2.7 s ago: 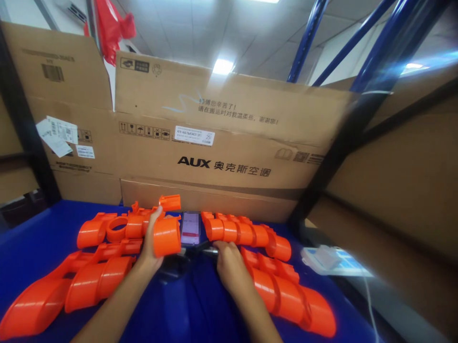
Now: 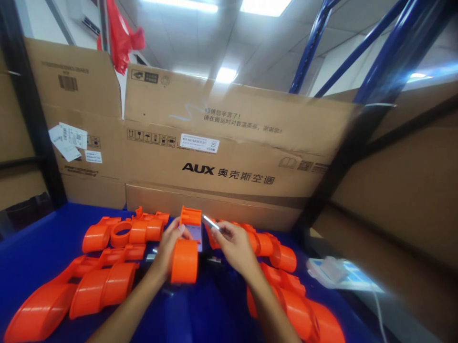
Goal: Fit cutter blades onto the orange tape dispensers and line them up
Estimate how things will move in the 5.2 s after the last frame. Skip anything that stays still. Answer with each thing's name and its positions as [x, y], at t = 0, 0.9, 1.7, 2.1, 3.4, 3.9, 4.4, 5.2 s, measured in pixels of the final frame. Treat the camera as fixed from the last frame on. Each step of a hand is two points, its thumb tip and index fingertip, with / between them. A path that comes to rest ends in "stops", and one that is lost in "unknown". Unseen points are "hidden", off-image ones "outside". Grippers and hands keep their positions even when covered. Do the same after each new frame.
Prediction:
orange tape dispenser: hidden [189, 268] [192, 269] [195, 271] [197, 276] [200, 277] [194, 271] [185, 262]
metal cutter blade: [211, 223] [221, 227] [220, 230] [221, 229] [208, 227] [205, 228] [201, 224] [194, 218]
right hand: [213, 226]/[210, 228] [224, 230]/[220, 232] [225, 229]/[220, 234] [225, 229]/[220, 234] [221, 245]/[212, 223] [219, 249]/[213, 221] [215, 253]/[209, 249] [211, 255]/[209, 252]

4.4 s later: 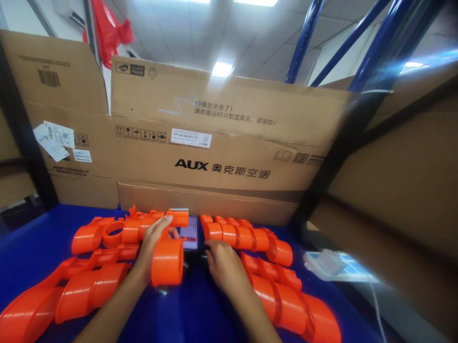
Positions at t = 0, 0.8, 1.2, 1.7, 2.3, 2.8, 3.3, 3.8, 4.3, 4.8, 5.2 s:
orange tape dispenser: [187, 268] [177, 259] [179, 262] [185, 265] [191, 274] [189, 276] [188, 275] stops
metal cutter blade: [194, 221] [186, 214] [188, 215] [191, 216] [196, 223] [193, 223] stops
black plastic roller: hidden hidden [206, 248] [212, 222] [198, 228] [193, 229] stops
right hand: [210, 249]/[204, 245] [206, 251]/[205, 248] [208, 251]/[205, 245] [216, 228]/[216, 219] [208, 235]/[204, 222] [207, 235]/[202, 219] [221, 257]/[225, 251] [223, 254]/[225, 252] [212, 236]/[208, 226] [214, 229]/[219, 217] [214, 231]/[213, 226]

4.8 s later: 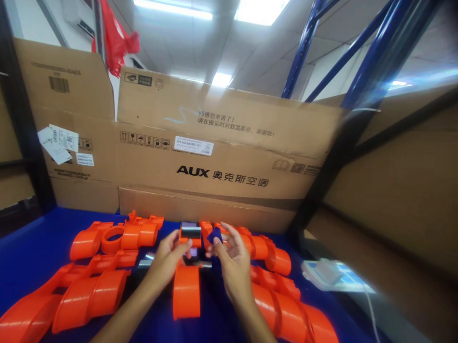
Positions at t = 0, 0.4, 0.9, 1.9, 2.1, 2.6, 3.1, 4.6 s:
blue plastic cover: [215, 236] [213, 236] [207, 246] [210, 244] [208, 246] hidden hidden [214, 262]
left hand: [192, 238]/[192, 239] [192, 239]/[192, 240] [193, 240]/[191, 239] [193, 239]/[194, 241] [200, 244]/[202, 233] [204, 250]/[209, 242] [202, 247]/[206, 241] [177, 229]/[194, 228]
right hand: [215, 237]/[220, 225] [215, 239]/[214, 234] [204, 245]/[207, 244] [209, 246]/[208, 240] [218, 239]/[211, 229] [205, 243]/[207, 241] [207, 240]/[207, 235] [228, 251]/[225, 250]

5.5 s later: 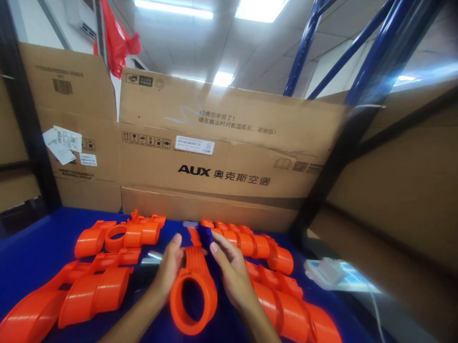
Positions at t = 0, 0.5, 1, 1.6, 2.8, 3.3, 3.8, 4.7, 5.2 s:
orange tape dispenser: [198, 261] [203, 255] [207, 258] [203, 257] [189, 239] [209, 239] [175, 221] [171, 231] [168, 234]
black plastic roller: hidden hidden hidden hidden hidden [231, 207] [183, 204] hidden hidden
blue plastic cover: [207, 238] [215, 234] [213, 244] [212, 248] [205, 250] [230, 223] [182, 216] hidden hidden
right hand: [213, 242]/[209, 227] [217, 244]/[216, 226] [211, 249]/[208, 231] [208, 259]/[210, 231] [203, 262]/[208, 231] unknown

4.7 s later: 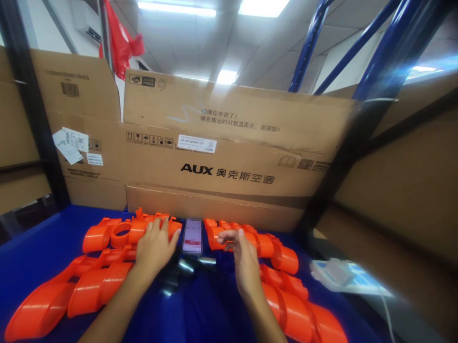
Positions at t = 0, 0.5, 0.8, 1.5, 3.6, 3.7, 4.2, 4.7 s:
orange tape dispenser: [154, 220] [153, 222] [150, 221] [170, 197] hidden [187, 253] [193, 262] [202, 270]
left hand: [176, 229]/[168, 217] [172, 230]/[159, 227] [172, 230]/[157, 226] [182, 230]/[173, 204] unknown
right hand: [239, 229]/[221, 233] [241, 230]/[221, 236] [242, 230]/[221, 235] [235, 229]/[231, 218] [221, 256]/[221, 259] [222, 253]/[222, 257] [227, 230]/[229, 221] [230, 230]/[233, 225]

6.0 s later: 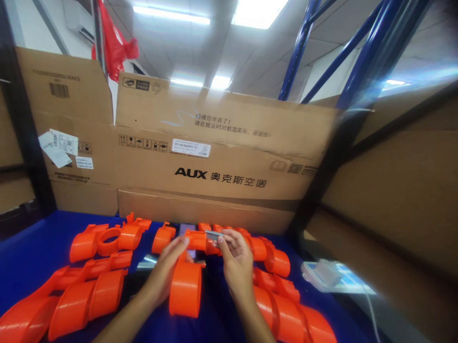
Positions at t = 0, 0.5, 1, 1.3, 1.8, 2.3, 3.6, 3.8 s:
orange tape dispenser: [188, 277] [188, 281] [192, 280] [192, 281] [187, 279] [172, 268] [192, 290] [190, 293]
metal cutter blade: [214, 236] [208, 234] [207, 232] [203, 231] [195, 229] [182, 223] [198, 233] [197, 235]
left hand: [188, 237]/[190, 249] [189, 240]/[193, 240] [191, 239]/[194, 237] [192, 241]/[196, 238] [189, 238]/[193, 243] [175, 228]/[177, 247] [193, 245]/[194, 238] [198, 250]/[196, 240]
right hand: [220, 235]/[223, 231] [213, 238]/[215, 230] [218, 237]/[215, 232] [214, 240]/[211, 233] [207, 243]/[204, 233] [209, 275]/[207, 273] [210, 248]/[205, 236] [209, 248]/[203, 237]

